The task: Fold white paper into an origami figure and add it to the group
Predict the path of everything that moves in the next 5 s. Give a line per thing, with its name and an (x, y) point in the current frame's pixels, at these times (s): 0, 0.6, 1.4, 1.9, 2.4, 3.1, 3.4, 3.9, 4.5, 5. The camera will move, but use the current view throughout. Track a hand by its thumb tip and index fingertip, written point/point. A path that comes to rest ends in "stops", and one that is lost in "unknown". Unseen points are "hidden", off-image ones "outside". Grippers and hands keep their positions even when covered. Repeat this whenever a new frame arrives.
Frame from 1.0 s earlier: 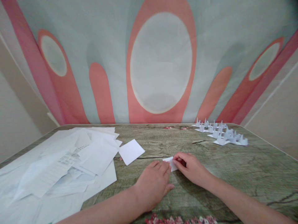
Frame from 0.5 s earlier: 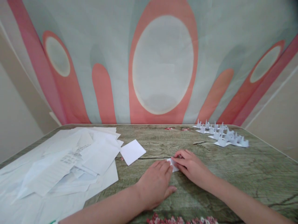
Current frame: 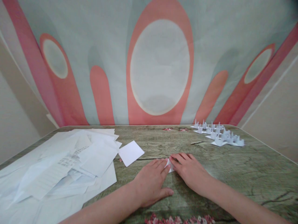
left hand: (176, 194)/(171, 168) (172, 196)/(169, 172) (166, 193)/(167, 175) (165, 187)/(167, 175) (166, 189)/(170, 173) (167, 192)/(170, 173) (168, 192)/(169, 173) (168, 193)/(170, 173) (168, 196)/(168, 176) (169, 196)/(169, 174)
right hand: (176, 168)/(170, 161) (180, 171)/(172, 160) (177, 171)/(172, 169) (176, 167)/(174, 169) (174, 165)/(174, 167) (174, 164)/(174, 167) stops

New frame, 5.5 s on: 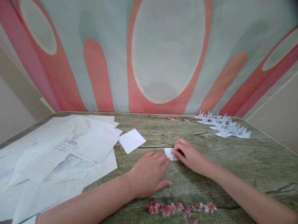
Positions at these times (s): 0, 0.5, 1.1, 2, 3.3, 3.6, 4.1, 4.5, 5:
left hand: (174, 185)/(172, 161) (174, 186)/(171, 162) (174, 185)/(171, 162) (173, 178)/(173, 163) (174, 178)/(173, 167) (174, 180)/(173, 167) (175, 176)/(178, 162) (177, 178)/(177, 160) (175, 175)/(172, 162)
right hand: (175, 152)/(176, 155) (175, 151)/(176, 155) (175, 152)/(177, 155) (176, 151)/(175, 149) (178, 152)/(176, 136) (181, 151)/(177, 136) (181, 160)/(176, 158) (183, 163)/(178, 161) (184, 163)/(179, 163)

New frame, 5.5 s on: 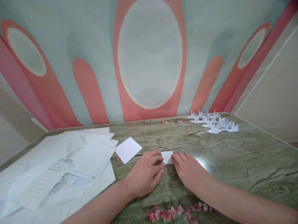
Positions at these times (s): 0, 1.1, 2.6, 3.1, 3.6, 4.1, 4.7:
small folded white paper: (167, 157) (165, 161) stops
left hand: (164, 172)/(168, 170) (158, 165)/(165, 161) (163, 169)/(164, 169) (164, 165)/(165, 166) (163, 163)/(164, 165) stops
right hand: (180, 164)/(175, 165) (173, 162)/(166, 159) (170, 165)/(164, 164) (171, 166)/(165, 164) (172, 165)/(165, 163) (180, 165)/(163, 163) (196, 171)/(166, 169)

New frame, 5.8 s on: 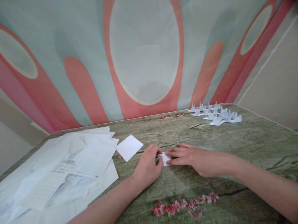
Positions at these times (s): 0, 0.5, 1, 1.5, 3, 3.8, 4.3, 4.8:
left hand: (160, 158)/(163, 157) (159, 158)/(164, 157) (163, 164)/(168, 160) (158, 175)/(167, 161) (156, 176)/(166, 161) (155, 170)/(162, 156) (163, 174)/(167, 162) (160, 171)/(165, 160)
right hand: (196, 164)/(167, 166) (195, 164)/(167, 165) (194, 164)/(167, 165) (197, 163)/(168, 160) (194, 163)/(169, 168) (193, 163)/(169, 169) (193, 163)/(171, 170) (184, 154)/(168, 155)

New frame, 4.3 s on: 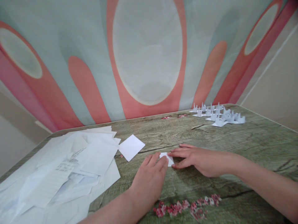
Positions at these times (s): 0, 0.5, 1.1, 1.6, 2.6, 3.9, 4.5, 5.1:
left hand: (164, 174)/(169, 163) (162, 172)/(167, 160) (160, 168)/(165, 158) (157, 161)/(163, 158) (165, 162)/(165, 154) (167, 166)/(166, 167) (165, 161)/(166, 163) (165, 160)/(166, 165)
right hand: (195, 164)/(172, 170) (186, 155)/(170, 156) (178, 167)/(173, 166) (177, 166)/(173, 163) (171, 161)/(173, 155) (173, 166)/(175, 167) (176, 161)/(176, 165) (178, 162)/(178, 164)

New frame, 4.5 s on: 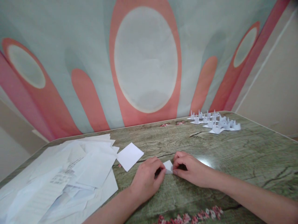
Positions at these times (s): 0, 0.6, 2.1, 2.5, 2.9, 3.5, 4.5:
left hand: (164, 171)/(166, 172) (165, 170)/(165, 175) (165, 171)/(164, 175) (165, 171)/(165, 174) (165, 175)/(168, 172) (168, 190)/(171, 171) (169, 190)/(170, 173)
right hand: (176, 171)/(176, 175) (178, 171)/(178, 173) (177, 172)/(175, 171) (176, 175)/(176, 174) (176, 171)/(176, 173) (177, 171)/(178, 173) (183, 168)/(175, 173)

